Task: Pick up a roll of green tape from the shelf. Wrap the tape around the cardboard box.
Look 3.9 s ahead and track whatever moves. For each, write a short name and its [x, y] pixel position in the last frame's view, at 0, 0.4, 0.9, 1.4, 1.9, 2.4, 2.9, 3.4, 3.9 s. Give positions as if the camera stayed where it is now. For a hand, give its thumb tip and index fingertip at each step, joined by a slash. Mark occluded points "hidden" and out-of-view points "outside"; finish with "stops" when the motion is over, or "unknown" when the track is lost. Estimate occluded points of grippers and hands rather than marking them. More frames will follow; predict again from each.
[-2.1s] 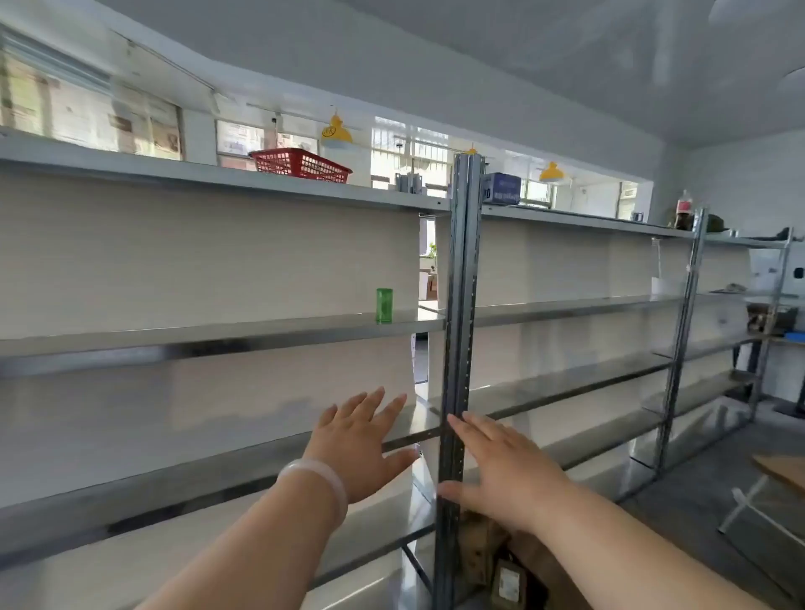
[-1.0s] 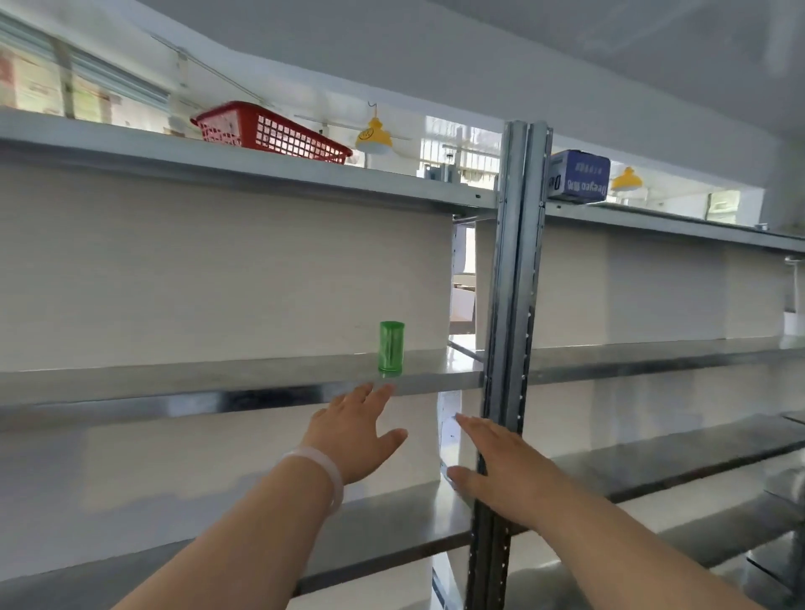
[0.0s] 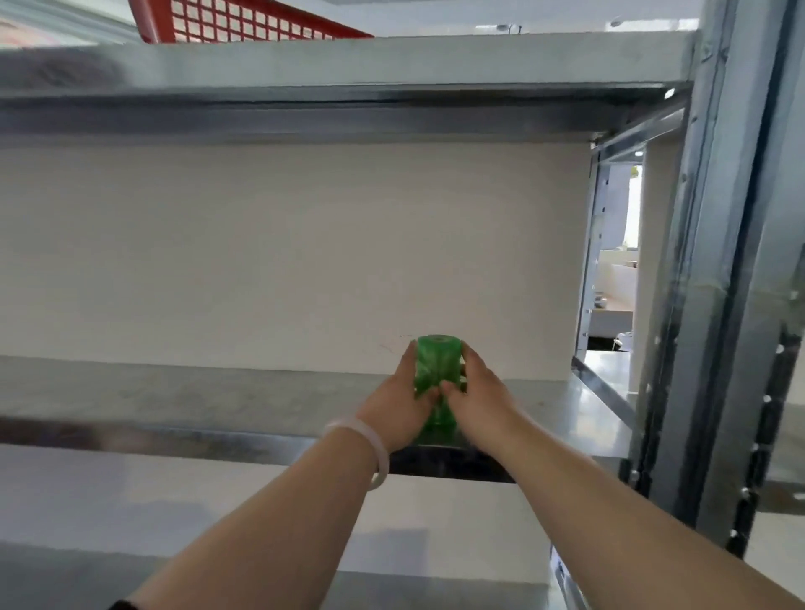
green roll of wrapping tape: [439, 381] [358, 380] outside hidden hidden hidden hidden hidden hidden
left hand: [435, 385]/[418, 336] [349, 378]/[338, 340] outside unknown
right hand: [442, 379]/[451, 341] [358, 373]/[369, 334] outside unknown

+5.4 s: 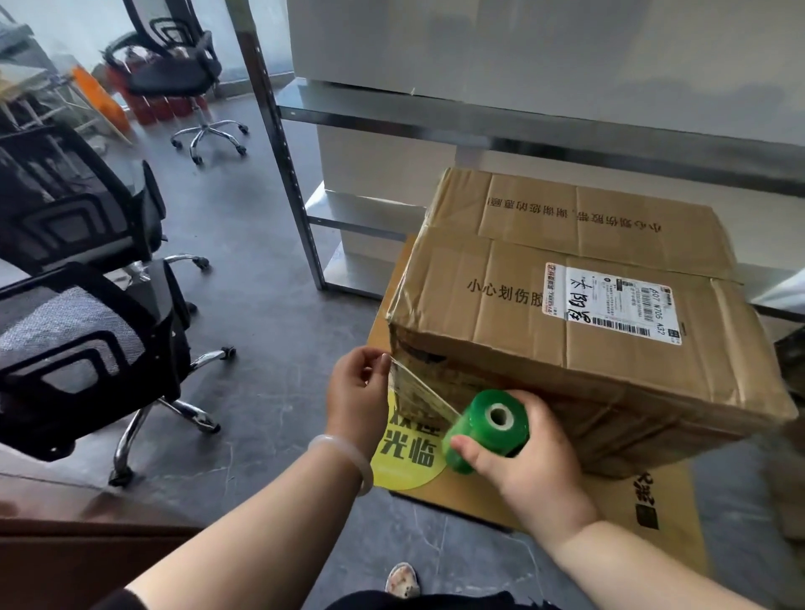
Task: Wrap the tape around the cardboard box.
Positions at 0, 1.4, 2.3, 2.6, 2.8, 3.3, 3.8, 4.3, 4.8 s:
green roll of wrapping tape: [488, 430] [491, 431] [514, 436] [535, 441] [538, 452] [563, 453] [602, 465] [634, 486] [693, 522]
left hand: [386, 353]/[394, 360] [448, 392]/[402, 347] [514, 494]/[515, 427] [556, 499]/[478, 409] [553, 456]/[461, 428] [565, 442]/[475, 422] [656, 461]/[508, 421] [680, 478]/[554, 438] [745, 512]/[557, 448]
right hand: [445, 448]/[489, 405] [448, 436]/[498, 399] [507, 473]/[523, 408] [520, 480]/[534, 411] [531, 477]/[543, 417] [575, 498]/[553, 402] [615, 511]/[593, 416] [659, 532]/[629, 424] [716, 573]/[685, 458]

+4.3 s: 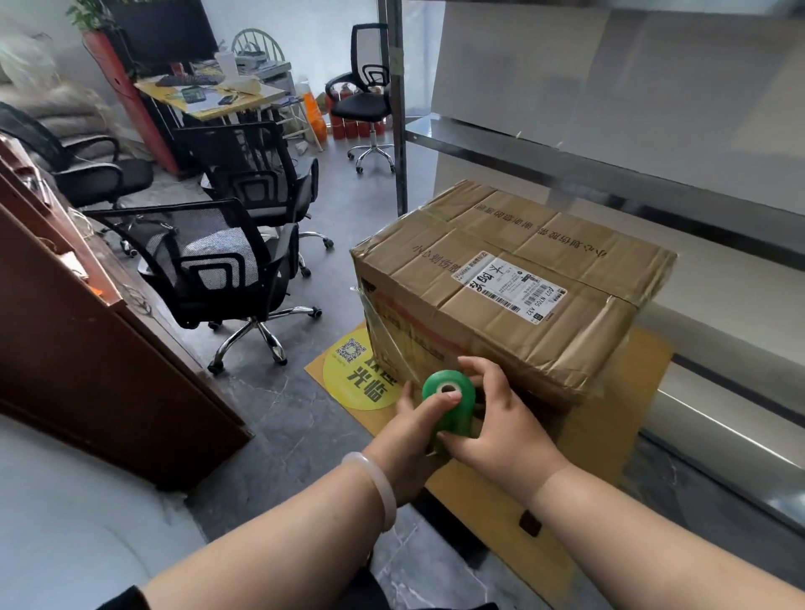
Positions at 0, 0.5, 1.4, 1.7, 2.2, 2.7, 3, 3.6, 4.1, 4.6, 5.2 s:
green roll of wrapping tape: [448, 407] [477, 449] [556, 462] [592, 464] [656, 428] [667, 408] [680, 393] [703, 372] [733, 345] [701, 304] [660, 280]
left hand: [467, 400]/[431, 376] [501, 440]/[428, 382] [563, 458]/[473, 421] [604, 451]/[508, 429] [686, 417]/[581, 418] [667, 394]/[578, 394] [693, 368]/[593, 377] [715, 354]/[622, 381] [742, 325]/[646, 371] [697, 291]/[657, 358] [667, 267]/[610, 337]
right hand: [438, 432]/[459, 359] [461, 473]/[490, 399] [532, 484]/[567, 433] [596, 509]/[593, 426] [651, 464]/[640, 391] [682, 436]/[652, 369] [720, 411]/[662, 357] [765, 398]/[680, 356] outside/[712, 338] [740, 309]/[702, 297] [714, 280]/[656, 287]

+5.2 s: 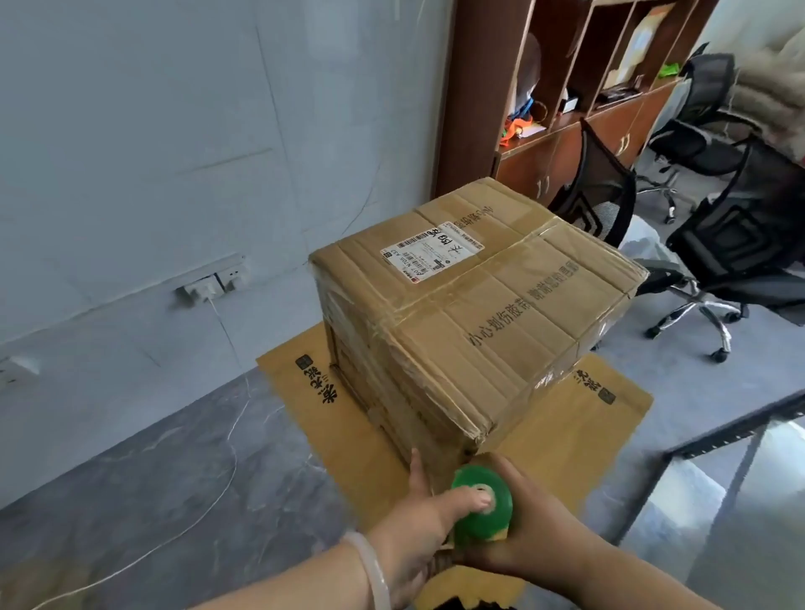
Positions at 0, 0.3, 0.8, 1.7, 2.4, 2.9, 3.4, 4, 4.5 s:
green roll of wrapping tape: [481, 506] [503, 489] [506, 484] [549, 460] [592, 416] [671, 352] [666, 326] [643, 259] [597, 215]
left hand: [493, 508]/[422, 445] [527, 490]/[443, 443] [523, 481]/[438, 441] [579, 432]/[493, 469] [619, 390]/[539, 444] [672, 335]/[606, 377] [676, 304]/[600, 363] [653, 239]/[596, 294] [599, 204]/[596, 274]
right hand: [449, 553]/[456, 469] [495, 536]/[469, 459] [519, 525]/[477, 458] [629, 446]/[548, 418] [659, 402]/[599, 386] [717, 349]/[681, 327] [711, 323]/[662, 303] [674, 260]/[654, 252] [632, 213]/[603, 211]

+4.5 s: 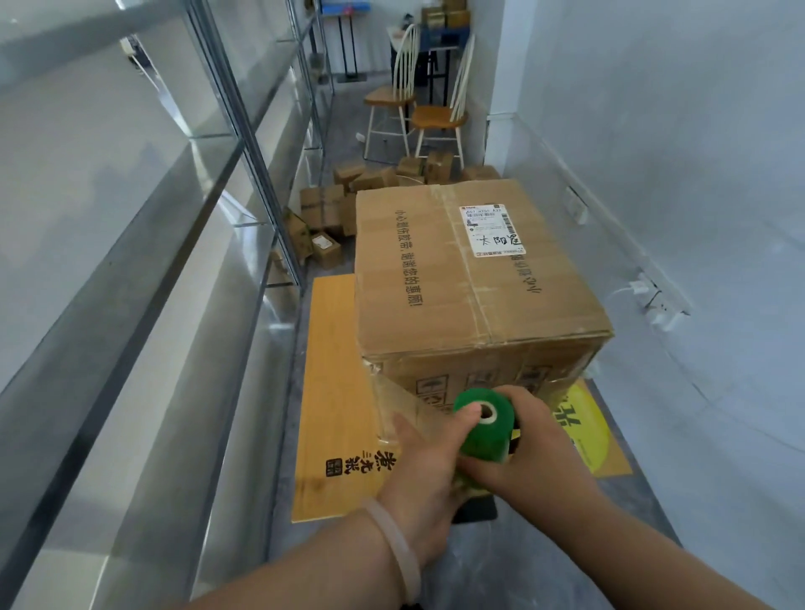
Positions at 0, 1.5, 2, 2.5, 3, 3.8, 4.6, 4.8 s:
green roll of wrapping tape: [483, 428] [635, 375] [646, 388] [652, 375] [653, 345] [656, 298] [618, 273] [606, 274]
left hand: [487, 408]/[414, 403] [654, 358]/[525, 397] [688, 366]/[538, 395] [683, 361]/[576, 362] [678, 325]/[557, 347] [686, 278]/[570, 346] [657, 256]/[573, 310] [632, 255]/[565, 318]
right hand: [453, 463]/[472, 405] [644, 415]/[634, 353] [686, 409]/[644, 365] [608, 373]/[578, 382] [685, 372]/[639, 329] [676, 326]/[640, 285] [643, 281]/[597, 267] [639, 282]/[598, 267]

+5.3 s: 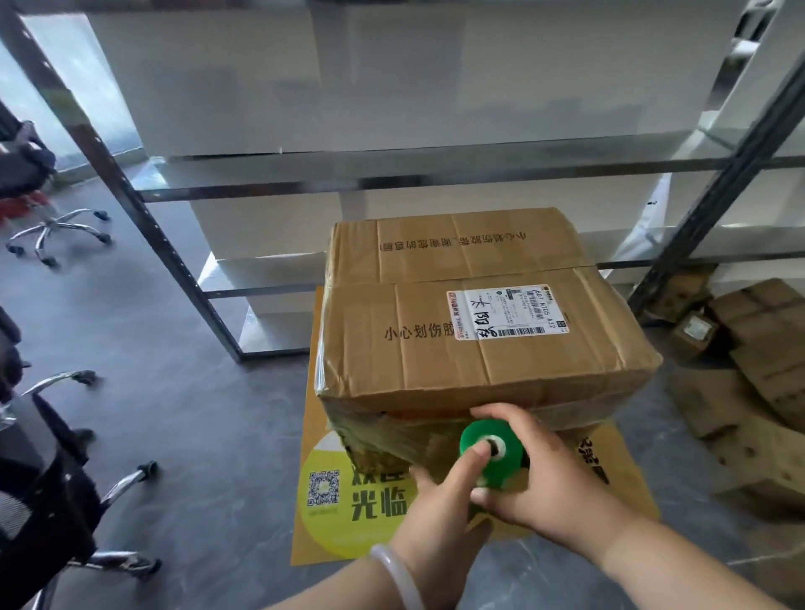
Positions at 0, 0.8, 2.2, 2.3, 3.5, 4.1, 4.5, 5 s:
green roll of wrapping tape: [491, 455] [570, 455] [690, 372] [694, 358] [669, 342] [617, 344] [582, 325] [565, 305]
left hand: [495, 467]/[434, 443] [564, 414]/[513, 421] [689, 356]/[612, 371] [699, 340]/[629, 352] [677, 327]/[610, 369] [625, 317]/[572, 401] [588, 303]/[556, 388] [571, 286]/[537, 350]
right hand: [471, 499]/[467, 417] [599, 501]/[570, 424] [769, 396]/[687, 355] [759, 384]/[690, 340] [718, 354]/[691, 343] [653, 356]/[621, 344] [614, 331]/[574, 318] [597, 307]/[560, 296]

